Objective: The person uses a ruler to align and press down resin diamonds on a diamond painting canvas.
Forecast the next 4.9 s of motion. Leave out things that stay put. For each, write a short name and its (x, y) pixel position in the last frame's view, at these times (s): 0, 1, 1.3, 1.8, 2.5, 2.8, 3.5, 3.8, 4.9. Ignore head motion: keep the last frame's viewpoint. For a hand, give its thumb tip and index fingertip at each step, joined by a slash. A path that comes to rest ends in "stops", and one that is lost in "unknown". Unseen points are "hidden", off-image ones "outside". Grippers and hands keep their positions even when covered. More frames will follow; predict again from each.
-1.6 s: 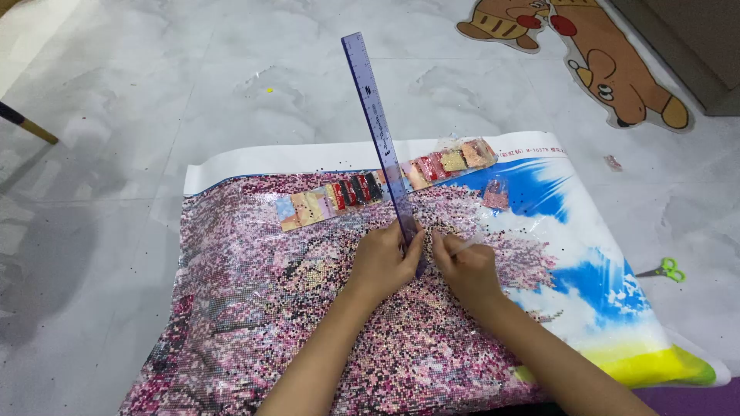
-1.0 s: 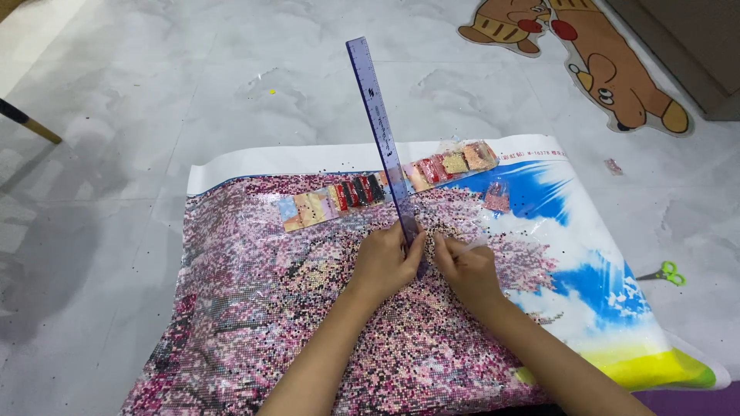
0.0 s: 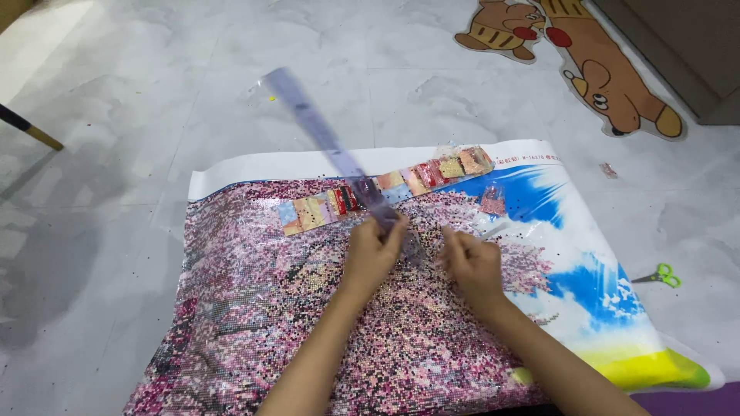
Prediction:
translucent purple ruler: (345, 165) (291, 175) (292, 174) (385, 159) (386, 160) (386, 161) (386, 163) (386, 162) (298, 160)
white diamond applicator pen: (465, 239) (435, 215) (469, 205) (471, 238) (445, 267) (464, 245) (457, 251) (444, 264) (435, 214)
left hand: (409, 230)/(409, 233) (368, 206)/(369, 211) (370, 205)/(366, 207) (421, 244)/(419, 242) (420, 244)/(418, 243) (419, 243)/(416, 242) (419, 246)/(416, 245) (418, 243)/(414, 245) (379, 209)/(378, 211)
right hand: (445, 236)/(441, 260) (413, 207)/(418, 237) (450, 195)/(440, 221) (444, 232)/(443, 264) (424, 248)/(434, 273) (439, 236)/(442, 268) (432, 244)/(431, 262) (420, 251)/(430, 271) (416, 201)/(416, 234)

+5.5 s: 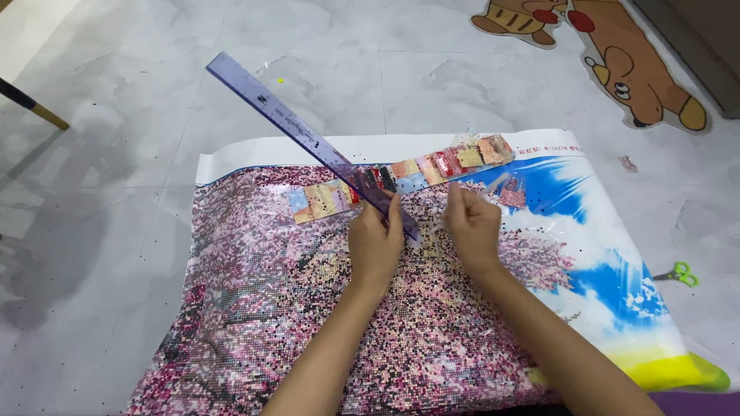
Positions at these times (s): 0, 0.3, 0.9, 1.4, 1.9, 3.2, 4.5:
translucent purple ruler: (316, 147) (380, 141) (400, 146) (400, 147) (394, 146) (344, 137) (344, 137)
white diamond applicator pen: (480, 199) (493, 226) (467, 245) (485, 237) (449, 270) (445, 218) (434, 223)
left hand: (401, 201)/(400, 205) (434, 226)/(433, 228) (431, 234)/(431, 235) (431, 232)/(431, 235) (431, 233)/(428, 234) (404, 205)/(400, 207) (408, 207)/(403, 210)
right hand: (452, 189)/(442, 218) (469, 217)/(458, 250) (444, 232)/(447, 260) (454, 229)/(450, 257) (431, 253)/(442, 268) (427, 202)/(431, 231) (413, 215)/(414, 231)

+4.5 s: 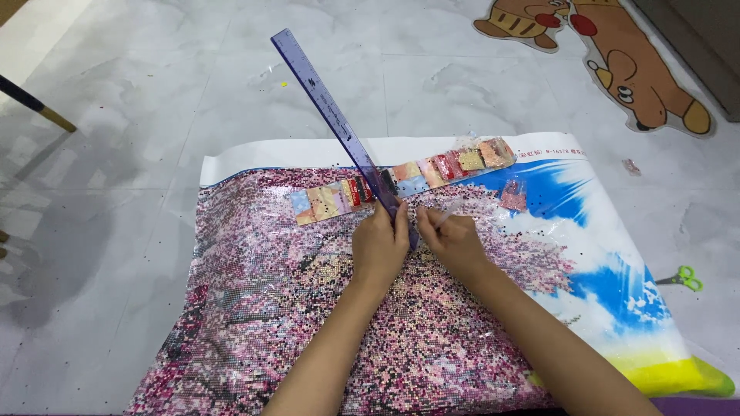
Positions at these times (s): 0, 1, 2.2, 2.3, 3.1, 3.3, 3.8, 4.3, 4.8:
translucent purple ruler: (348, 141) (408, 146) (418, 150) stops
white diamond applicator pen: (436, 226) (502, 237) (469, 260) (494, 243) (479, 252) (471, 261) (473, 261) (478, 257) (468, 263)
left hand: (410, 210)/(405, 213) (445, 242)/(443, 240) stops
right hand: (415, 218)/(416, 234) (475, 226)/(460, 259) (447, 247)/(450, 271) (472, 231)/(461, 259) (453, 243)/(451, 266) (447, 248)/(450, 271) (447, 253)/(453, 274) (448, 247)/(450, 271) (444, 253)/(450, 275)

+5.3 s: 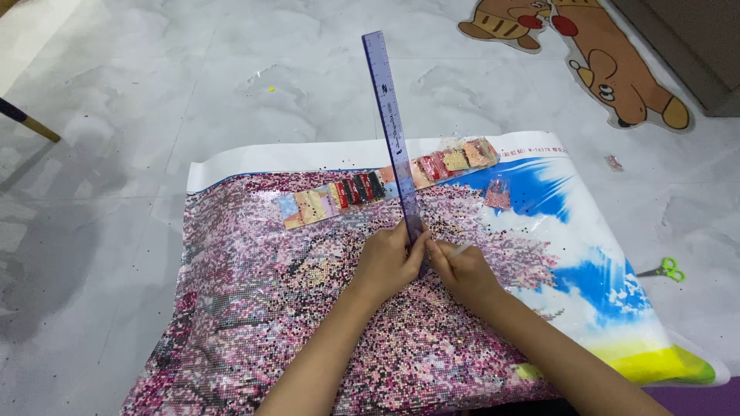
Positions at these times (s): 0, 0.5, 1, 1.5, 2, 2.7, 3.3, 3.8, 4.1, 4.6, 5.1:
translucent purple ruler: (398, 153) (290, 142) (295, 139) (279, 146) (382, 146) (400, 155) (399, 155) (307, 161) (289, 168) stops
white diamond applicator pen: (453, 253) (464, 186) (422, 222) (427, 217) (499, 228) (465, 247) (473, 238) (508, 303) (478, 315) (490, 314) (496, 307)
left hand: (426, 238)/(422, 237) (377, 202)/(381, 204) (366, 200)/(370, 202) (361, 201)/(366, 205) (430, 237)/(428, 233) (432, 247)/(430, 243) (430, 244)/(428, 242) (382, 202)/(388, 210) (365, 200)/(371, 202) stops
right hand: (428, 245)/(437, 270) (441, 176)/(432, 206) (395, 203)/(402, 232) (403, 200)/(407, 231) (472, 220)/(461, 250) (442, 241)/(446, 260) (447, 232)/(444, 257) (477, 271)/(453, 259) (448, 290)/(438, 265) (458, 282)/(442, 262) (467, 276)/(445, 256)

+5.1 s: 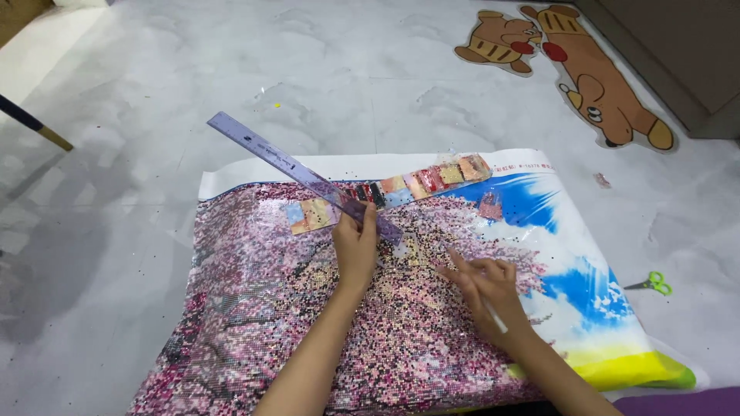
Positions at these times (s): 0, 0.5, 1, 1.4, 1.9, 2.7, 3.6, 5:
translucent purple ruler: (305, 176) (314, 186) (315, 177) (314, 180) (473, 259) (443, 284) (445, 291) (447, 286)
white diamond applicator pen: (490, 310) (478, 278) (454, 268) (459, 268) (495, 322) (469, 304) (465, 306) (473, 307)
left hand: (372, 207)/(377, 211) (369, 207)/(374, 213) (374, 212)/(375, 215) (373, 210)/(376, 216) (504, 366)/(486, 352) (376, 312)/(402, 282) (379, 321)/(398, 282) (376, 314)/(404, 282)
right hand: (463, 279)/(443, 262) (440, 271)/(458, 226) (424, 274)/(452, 216) (425, 282)/(455, 220) (461, 296)/(465, 265) (447, 295)/(440, 283) (448, 303)/(445, 293) (456, 296)/(449, 284)

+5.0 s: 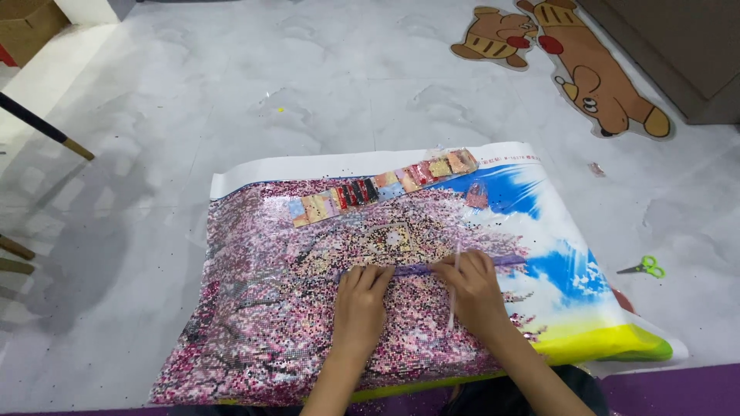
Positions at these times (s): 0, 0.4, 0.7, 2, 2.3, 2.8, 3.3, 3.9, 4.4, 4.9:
translucent purple ruler: (430, 268) (609, 289) (603, 293) (302, 176) (301, 181) (286, 180) (282, 189) (281, 178) (331, 162) (379, 156)
white diamond applicator pen: (454, 287) (587, 294) (603, 294) (417, 202) (405, 213) (413, 207) (413, 207) (416, 205) (468, 220) (444, 235)
left hand: (367, 296)/(390, 265) (242, 287)/(193, 284) (219, 289)/(200, 305) (332, 191)/(352, 194) (336, 193)/(349, 201) (342, 196)/(349, 193) (351, 198)/(345, 196) (351, 194)/(361, 196) (403, 218)/(405, 214) (413, 238)/(416, 240)
right hand: (440, 277)/(432, 267) (598, 292)/(594, 274) (609, 305)/(603, 292) (393, 195)/(399, 229) (387, 199)/(393, 228) (394, 195)/(397, 226) (394, 196)/(399, 223) (395, 195)/(395, 224) (445, 207)/(440, 236) (425, 226)/(422, 255)

